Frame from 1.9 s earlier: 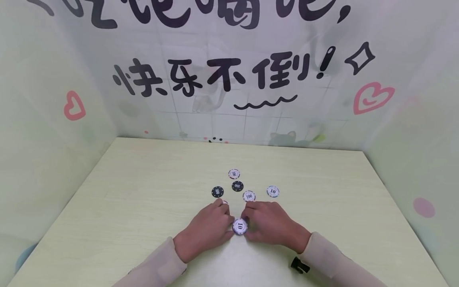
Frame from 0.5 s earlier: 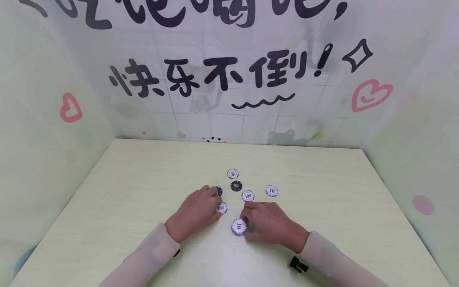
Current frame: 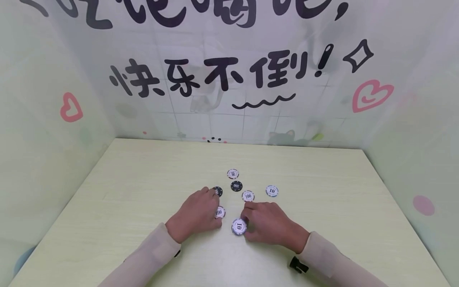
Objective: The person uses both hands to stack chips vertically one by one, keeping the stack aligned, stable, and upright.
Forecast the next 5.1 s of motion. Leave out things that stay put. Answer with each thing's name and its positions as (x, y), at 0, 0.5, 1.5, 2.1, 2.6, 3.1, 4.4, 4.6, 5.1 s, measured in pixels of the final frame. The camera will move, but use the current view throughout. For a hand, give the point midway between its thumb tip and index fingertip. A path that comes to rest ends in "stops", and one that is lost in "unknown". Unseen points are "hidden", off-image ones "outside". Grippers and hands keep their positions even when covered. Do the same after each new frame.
white 100 poker chip: (219, 212) (220, 212) (231, 218) (238, 225) stops
black 100 poker chip: (218, 191) (218, 191) (218, 191) (218, 191) (218, 191) (218, 191) (217, 194) (217, 197) (217, 202)
left hand: (207, 213) (208, 213) (222, 218) (229, 225) (230, 225) (219, 216) (205, 195) (203, 199) (204, 204)

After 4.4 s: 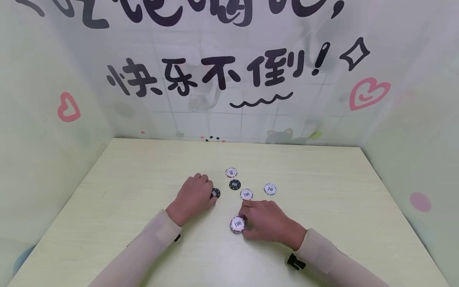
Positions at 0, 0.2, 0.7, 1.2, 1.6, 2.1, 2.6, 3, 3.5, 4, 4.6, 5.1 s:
black 100 poker chip: (215, 193) (215, 196) (215, 201) (219, 205) (225, 210) (231, 217) (237, 222) stops
left hand: (203, 194) (201, 198) (202, 203) (208, 207) (215, 210) (223, 217) (228, 221) (228, 222) (226, 224) (224, 225) (223, 226) unknown
right hand: (237, 225) (237, 225) (237, 225) (237, 224) (238, 224) (238, 224) (238, 224) (239, 224) (238, 225) (247, 211) (260, 186) (266, 191)

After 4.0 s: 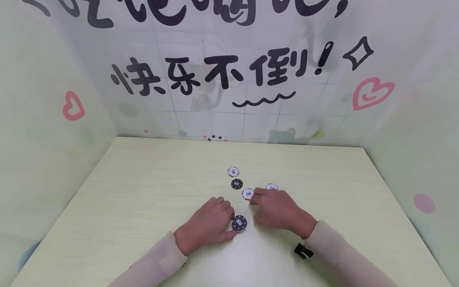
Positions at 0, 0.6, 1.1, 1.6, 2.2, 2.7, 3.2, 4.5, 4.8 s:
white 10 poker chip: (272, 187) (272, 187) (272, 189) (269, 195) (262, 207) (252, 213) (243, 220) (239, 222) (239, 222)
right hand: (249, 210) (262, 186) (268, 190) (265, 197) (256, 207) (246, 213) (237, 221) (239, 203) (243, 199)

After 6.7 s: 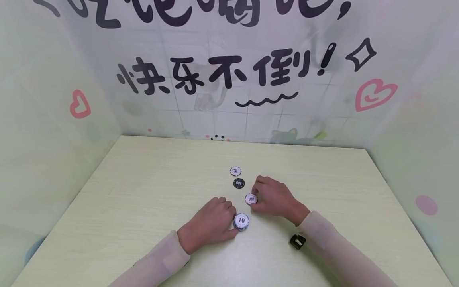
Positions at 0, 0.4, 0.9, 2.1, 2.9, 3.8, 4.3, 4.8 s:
white 100 poker chip: (251, 199) (252, 201) (251, 204) (243, 218) stops
left hand: (227, 223) (227, 223) (227, 223) (227, 223) (227, 223) (222, 207) (225, 188) (230, 180)
right hand: (247, 201) (247, 203) (246, 206) (239, 219) (238, 221) stops

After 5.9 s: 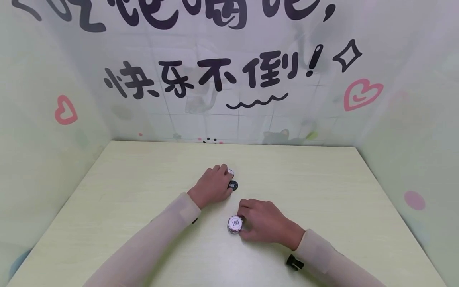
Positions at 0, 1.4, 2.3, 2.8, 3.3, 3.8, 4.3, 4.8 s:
black 100 poker chip: (233, 186) (228, 191) (223, 196) (225, 200) (228, 208) (232, 221) stops
left hand: (224, 182) (216, 192) (212, 198) (217, 201) (221, 210) (225, 221) stops

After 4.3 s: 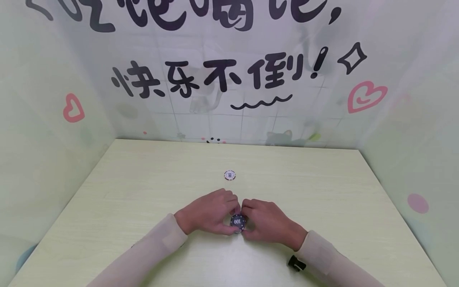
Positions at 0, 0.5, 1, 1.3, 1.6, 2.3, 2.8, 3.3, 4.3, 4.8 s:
white 50 poker chip: (229, 175) (229, 175) (229, 175) (229, 175) (229, 175) (229, 175) (229, 175) (230, 175) (232, 179) (236, 185)
right hand: (237, 225) (237, 223) (243, 219) (244, 209) (242, 198) (232, 184) (226, 177) (224, 177) (228, 181) (232, 186)

